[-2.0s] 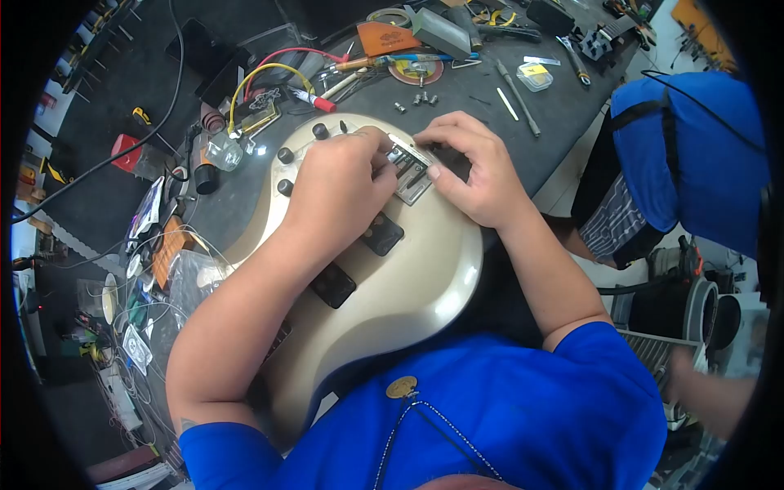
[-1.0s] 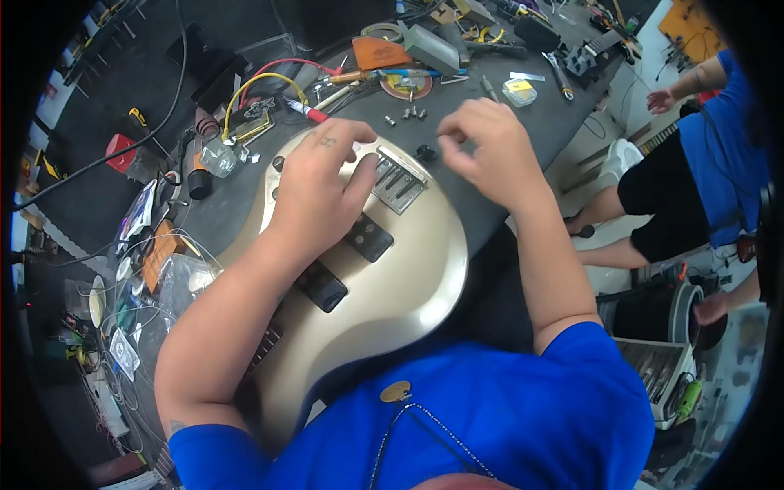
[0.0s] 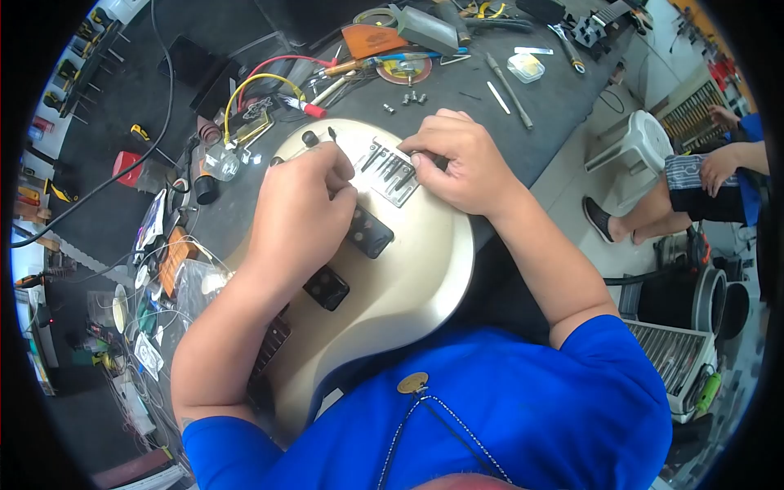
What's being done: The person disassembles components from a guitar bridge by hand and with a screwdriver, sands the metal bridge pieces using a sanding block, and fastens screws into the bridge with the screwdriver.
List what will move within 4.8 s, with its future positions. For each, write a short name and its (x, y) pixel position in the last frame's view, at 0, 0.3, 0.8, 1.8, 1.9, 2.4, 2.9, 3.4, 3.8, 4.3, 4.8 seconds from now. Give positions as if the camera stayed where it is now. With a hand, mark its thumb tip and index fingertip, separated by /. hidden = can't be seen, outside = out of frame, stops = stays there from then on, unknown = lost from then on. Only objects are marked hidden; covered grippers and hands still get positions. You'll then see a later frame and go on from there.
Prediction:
left hand: (343, 190)/(340, 178) (344, 190)/(339, 178) (351, 189)/(347, 176) (377, 173)/(369, 161) (381, 179)/(371, 166) (356, 171)/(346, 160) (351, 165)/(344, 149) (369, 162)/(360, 146) (356, 165)/(353, 152) (337, 177)/(335, 167) (343, 187)/(339, 177)
right hand: (418, 163)/(409, 154) (416, 162)/(407, 153) (417, 163)/(408, 153) (417, 165)/(409, 155) (417, 168)/(409, 159) (447, 110)/(444, 107) (478, 91)/(477, 82) (400, 148)/(394, 136) (384, 143)/(383, 123) (412, 139)/(391, 119) (414, 144)/(390, 121)

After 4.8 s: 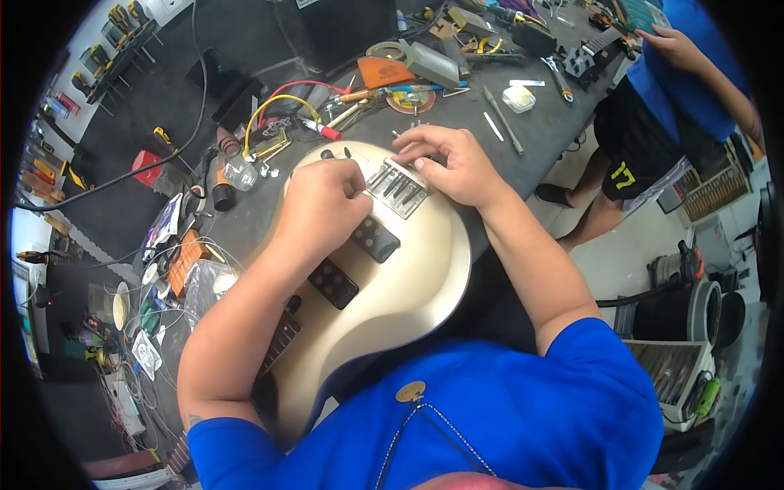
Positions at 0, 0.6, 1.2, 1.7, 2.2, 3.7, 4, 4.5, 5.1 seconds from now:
small metal bridge saddle: (426, 126) (426, 126) (426, 126) (426, 126) (426, 126) (426, 126) (426, 126) (426, 126) (431, 106)
left hand: (358, 199)/(354, 191) (362, 199)/(358, 193) (379, 176)/(374, 165) (376, 182)/(372, 171) (374, 188)/(367, 175) (351, 175)/(355, 164) (352, 178)/(356, 162) (354, 176)/(358, 161) (358, 173)/(358, 152)
right hand: (420, 164)/(400, 144) (421, 166)/(399, 150) (423, 169)/(403, 154) (423, 169)/(401, 154) (421, 169)/(399, 154) (435, 130)/(428, 121) (455, 105)/(452, 111) (445, 116)/(447, 116) (430, 115)/(433, 102)

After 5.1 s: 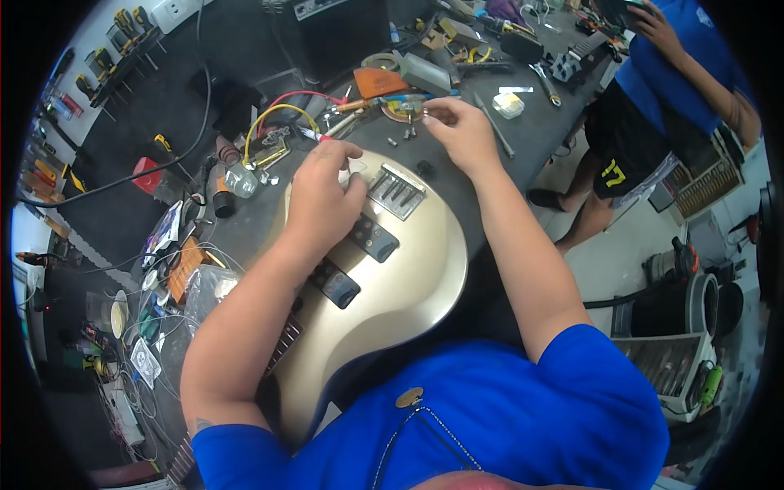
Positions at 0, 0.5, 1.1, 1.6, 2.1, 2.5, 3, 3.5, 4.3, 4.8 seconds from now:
gray-green sanding block: (425, 75) (425, 75) (425, 75) (425, 75) (411, 61) (364, 104) (359, 112) (365, 106) (367, 97) (358, 118)
small metal bridge saddle: (424, 114) (394, 171) (397, 171) (373, 163) (348, 146) (331, 136) (334, 137) (334, 138) (335, 139) (329, 138)
left hand: (357, 176)/(357, 157) (395, 191)/(391, 159) (393, 189)/(394, 161) (374, 172)/(362, 157) (339, 147)/(338, 143) (320, 137)/(320, 134) stops
right hand: (424, 122)/(425, 110) (405, 175)/(403, 151) (407, 174)/(403, 164) (452, 113)/(449, 111) (401, 82)/(412, 52) (372, 133)/(357, 103) (374, 141)/(352, 110) (374, 143)/(354, 111) (375, 130)/(356, 96) (372, 153)/(349, 120)

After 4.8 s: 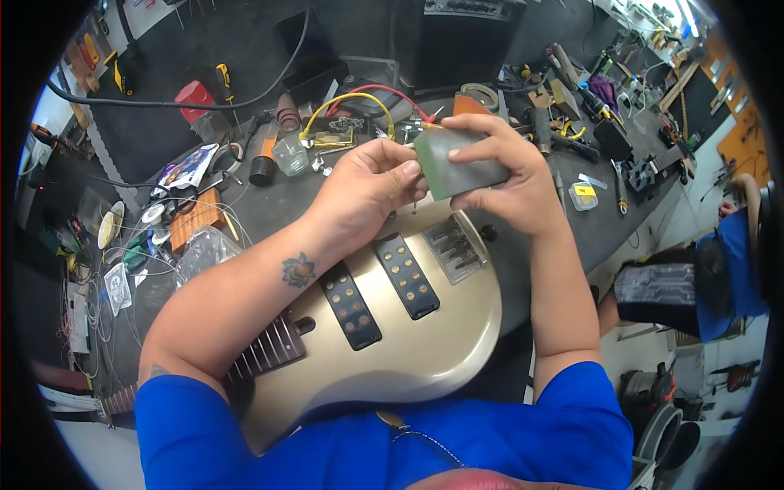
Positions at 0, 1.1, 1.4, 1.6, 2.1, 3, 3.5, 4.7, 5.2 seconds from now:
gray-green sanding block: (459, 160) (475, 154) (458, 171) (473, 160) (459, 171) (499, 129) (459, 170) (461, 167) (467, 156)
right hand: (458, 206)/(453, 161) (463, 199)/(466, 148) (455, 220)/(453, 174) (462, 200)/(465, 156) (455, 207)/(452, 164) (481, 172)/(491, 126) (456, 211)/(455, 164) (457, 207)/(455, 169) (459, 194)/(457, 155)

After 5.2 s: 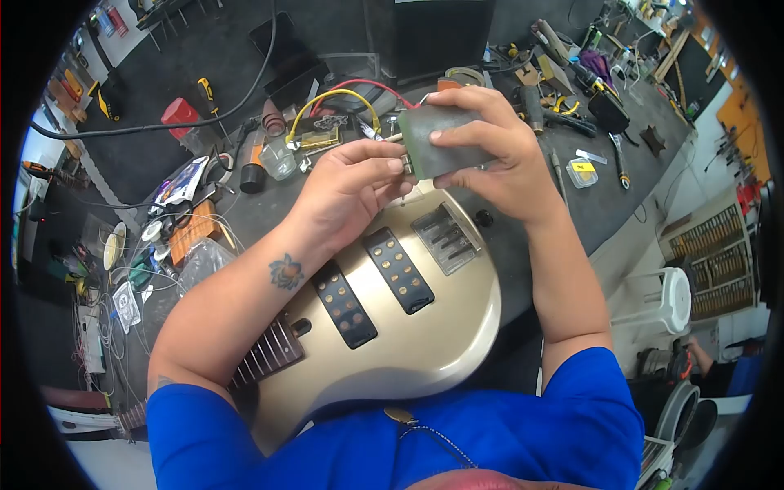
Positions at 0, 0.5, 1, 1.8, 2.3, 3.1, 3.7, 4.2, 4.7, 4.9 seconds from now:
gray-green sanding block: (446, 141) (436, 146) (464, 113) (455, 129) (491, 88) (536, 124) (567, 153) stops
small metal bridge saddle: (407, 163) (406, 162) (405, 162) (408, 163) (409, 167) (418, 182) (424, 203) (412, 197) hidden hidden
left hand: (393, 161)/(401, 149) (392, 156)/(400, 145) (389, 160)/(400, 150) (394, 161)/(400, 151) (395, 166)/(403, 154) (408, 186)/(417, 167) (420, 207)/(422, 192) (409, 192)/(416, 189) (424, 203)/(433, 192) (421, 203)/(427, 187)
right hand: (444, 182)/(435, 141) (436, 190)/(428, 149) (458, 153)/(456, 114) (450, 167)/(445, 125) (478, 123)/(486, 87) (504, 117)/(509, 96) (520, 111)/(526, 118) (473, 129)/(475, 127) (474, 121)/(477, 119) (487, 106)/(490, 105)

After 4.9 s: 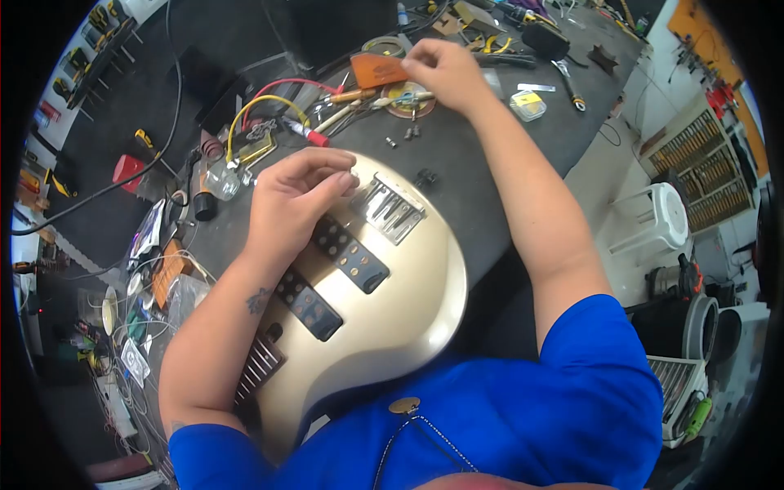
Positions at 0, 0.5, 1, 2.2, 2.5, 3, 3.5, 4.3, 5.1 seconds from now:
yellow and black screwdriver: (149, 145) (149, 145) (149, 145) (159, 146) (142, 41) (500, 163) (481, 146) (453, 166) (453, 170)
left hand: (347, 181)/(349, 163) (353, 196)/(358, 182) (358, 202)/(363, 192) (347, 200)/(347, 175) (361, 205)/(361, 191) (365, 213)/(366, 200) (382, 248)/(377, 238) (385, 242)/(372, 237) (384, 244)/(361, 239)
right hand: (402, 66)/(407, 64) (403, 67)/(409, 65) (398, 81)/(404, 80) (147, 152)/(145, 142) (129, 43)/(143, 20) (511, 171)/(523, 156) (491, 155)/(476, 143) (469, 162)/(457, 162) (472, 164)/(454, 163)

